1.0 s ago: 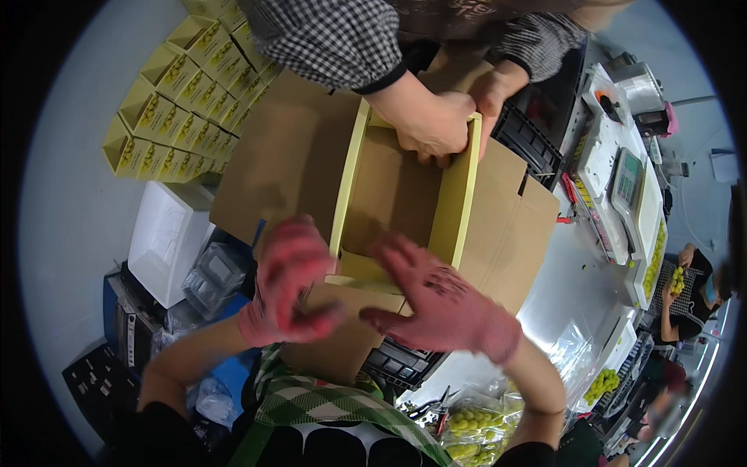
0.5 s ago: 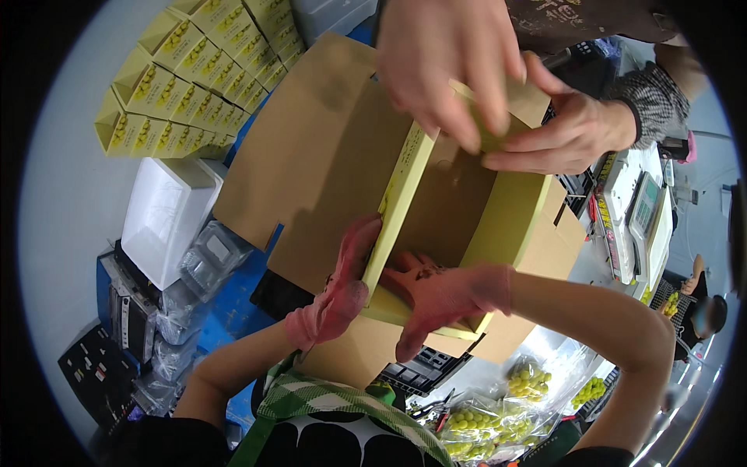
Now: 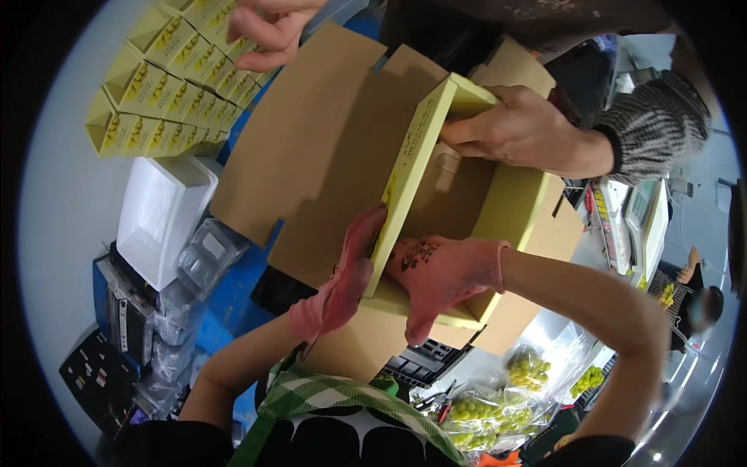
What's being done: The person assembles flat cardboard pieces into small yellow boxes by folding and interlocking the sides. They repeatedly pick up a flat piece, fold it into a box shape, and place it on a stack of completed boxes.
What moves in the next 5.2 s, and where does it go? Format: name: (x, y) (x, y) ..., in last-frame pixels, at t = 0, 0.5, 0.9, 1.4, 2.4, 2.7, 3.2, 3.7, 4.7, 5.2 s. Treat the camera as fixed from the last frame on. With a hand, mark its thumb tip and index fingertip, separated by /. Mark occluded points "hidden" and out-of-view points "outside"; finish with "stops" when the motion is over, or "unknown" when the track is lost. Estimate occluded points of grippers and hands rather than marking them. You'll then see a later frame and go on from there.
yellow cardboard box: (449, 210) outside stops
yellow and brown foldable cardboard box: (321, 175) (394, 302) (401, 257) (404, 262) (441, 244) (424, 228) (422, 230) (477, 259) (476, 213) (467, 213)
left hand: (363, 260)/(383, 213) (295, 193)/(257, 154) (256, 161)/(229, 136) (253, 169)/(217, 136) (250, 175)/(223, 143) (342, 242)/(336, 220) (342, 221)/(304, 161) (383, 310)/(409, 276) (406, 279)/(440, 241) (431, 276)/(401, 254)
right hand: (414, 329)/(383, 279) (504, 319)/(539, 313) (500, 316)/(512, 312) (513, 323)/(530, 321) (520, 332)/(544, 327) (440, 277)/(467, 260) (479, 285)/(497, 270) (478, 304)/(491, 287) (434, 277)/(465, 279) (458, 318)/(479, 294)

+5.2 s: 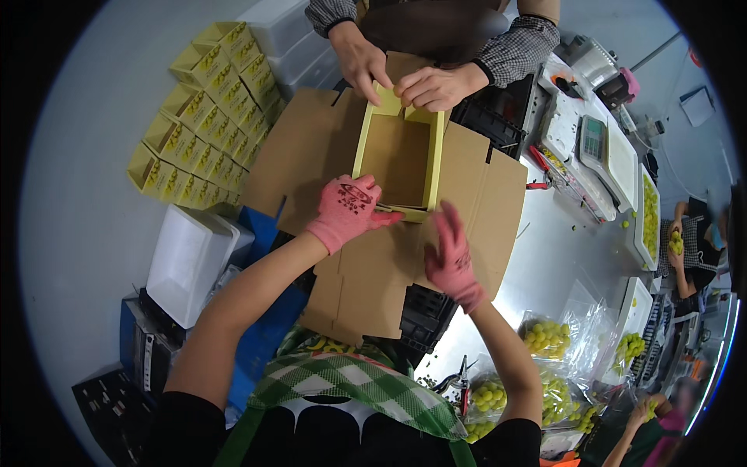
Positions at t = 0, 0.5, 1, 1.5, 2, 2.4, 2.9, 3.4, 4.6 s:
yellow and brown foldable cardboard box: (398, 161) (402, 160) (406, 151) (408, 156) (397, 168) (392, 182) (391, 167) (398, 167) (399, 160)
left hand: (393, 221)/(366, 204) (389, 217)/(369, 201) (387, 199)/(373, 157) (380, 227)/(371, 197) (386, 254)/(393, 236) (380, 259)/(403, 243) (386, 247)/(409, 228) (337, 209)/(340, 191) (351, 169)/(362, 157)
right hand: (424, 250)/(427, 216) (418, 246)/(425, 218) (428, 191)/(454, 164) (422, 229)/(421, 202) (405, 225)/(439, 184) (401, 241)/(424, 204) (444, 223)/(449, 179) (368, 250)/(359, 224) (446, 169)/(434, 162)

